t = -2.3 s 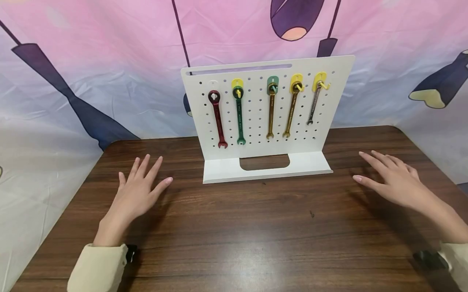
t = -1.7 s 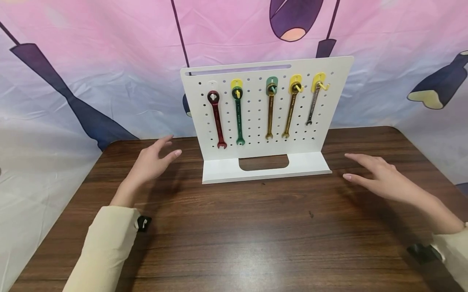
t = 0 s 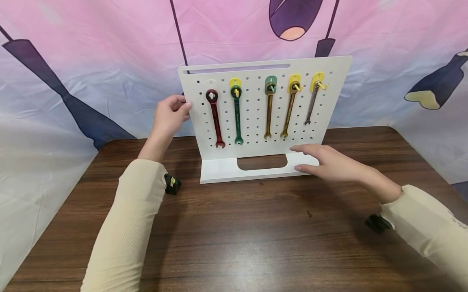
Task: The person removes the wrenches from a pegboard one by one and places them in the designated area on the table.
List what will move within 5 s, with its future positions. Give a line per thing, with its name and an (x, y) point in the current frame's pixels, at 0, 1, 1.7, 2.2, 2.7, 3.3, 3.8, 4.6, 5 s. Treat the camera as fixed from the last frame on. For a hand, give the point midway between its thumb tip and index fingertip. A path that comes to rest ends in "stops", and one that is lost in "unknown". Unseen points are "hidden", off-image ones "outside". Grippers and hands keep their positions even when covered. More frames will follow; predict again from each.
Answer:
red wrench: (216, 119) (216, 119) (216, 119) (216, 119) (216, 119) (216, 119) (216, 120) (219, 129) (221, 131)
right hand: (288, 158) (252, 140) (236, 128) (230, 127) (220, 120) (213, 114) (208, 110) (210, 120) (211, 120)

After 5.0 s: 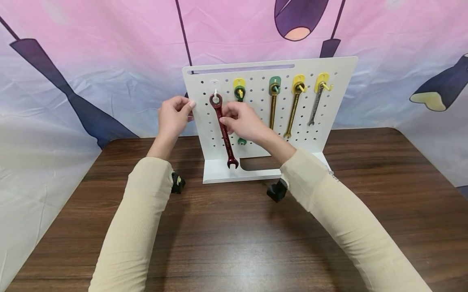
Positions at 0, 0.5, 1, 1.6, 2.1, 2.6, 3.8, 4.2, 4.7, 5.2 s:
red wrench: (224, 131) (224, 133) (222, 131) (228, 140) (238, 154) (245, 172) (247, 199) (248, 204) (249, 210) (247, 213)
right hand: (214, 120) (214, 119) (212, 116) (218, 125) (229, 138) (238, 155) (242, 180) (242, 184) (243, 191) (242, 194)

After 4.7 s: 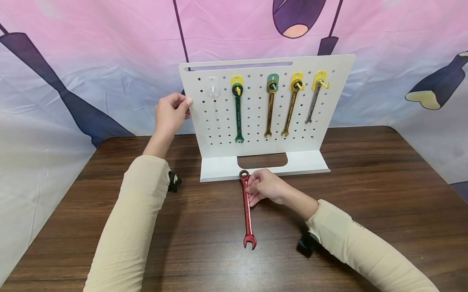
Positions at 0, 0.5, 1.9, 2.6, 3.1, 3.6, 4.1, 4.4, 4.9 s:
right hand: (241, 190) (239, 192) (239, 192) (237, 182) (238, 172) (238, 158) (238, 140) (239, 132) (238, 118)

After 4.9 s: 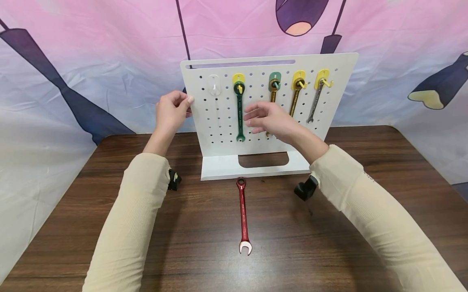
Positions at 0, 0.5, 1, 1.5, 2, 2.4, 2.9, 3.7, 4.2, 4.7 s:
green wrench: (240, 112) (240, 112) (240, 112) (238, 113) (238, 114) (238, 116) (240, 121) (245, 126) stops
right hand: (240, 117) (238, 109) (236, 107) (235, 107) (233, 108) (234, 110) (235, 112) stops

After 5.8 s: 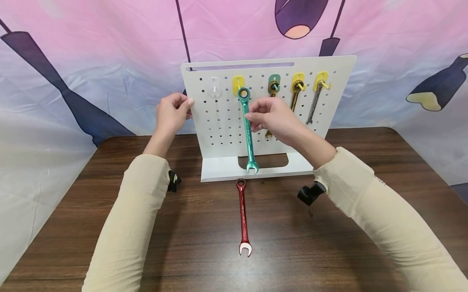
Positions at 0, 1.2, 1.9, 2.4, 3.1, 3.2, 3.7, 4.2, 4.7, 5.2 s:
green wrench: (248, 131) (264, 173) (264, 192) (264, 197) (266, 205) (266, 205) (266, 209) stops
right hand: (241, 116) (257, 157) (259, 174) (258, 179) (258, 187) (259, 189) (258, 193) stops

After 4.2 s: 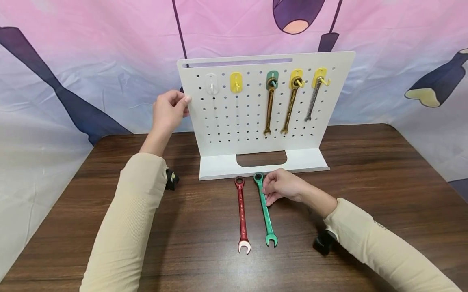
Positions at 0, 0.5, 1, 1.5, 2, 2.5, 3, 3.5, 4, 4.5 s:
right hand: (258, 192) (257, 193) (258, 193) (260, 191) (260, 186) (261, 180) (263, 171) (267, 158) (269, 141) (270, 122)

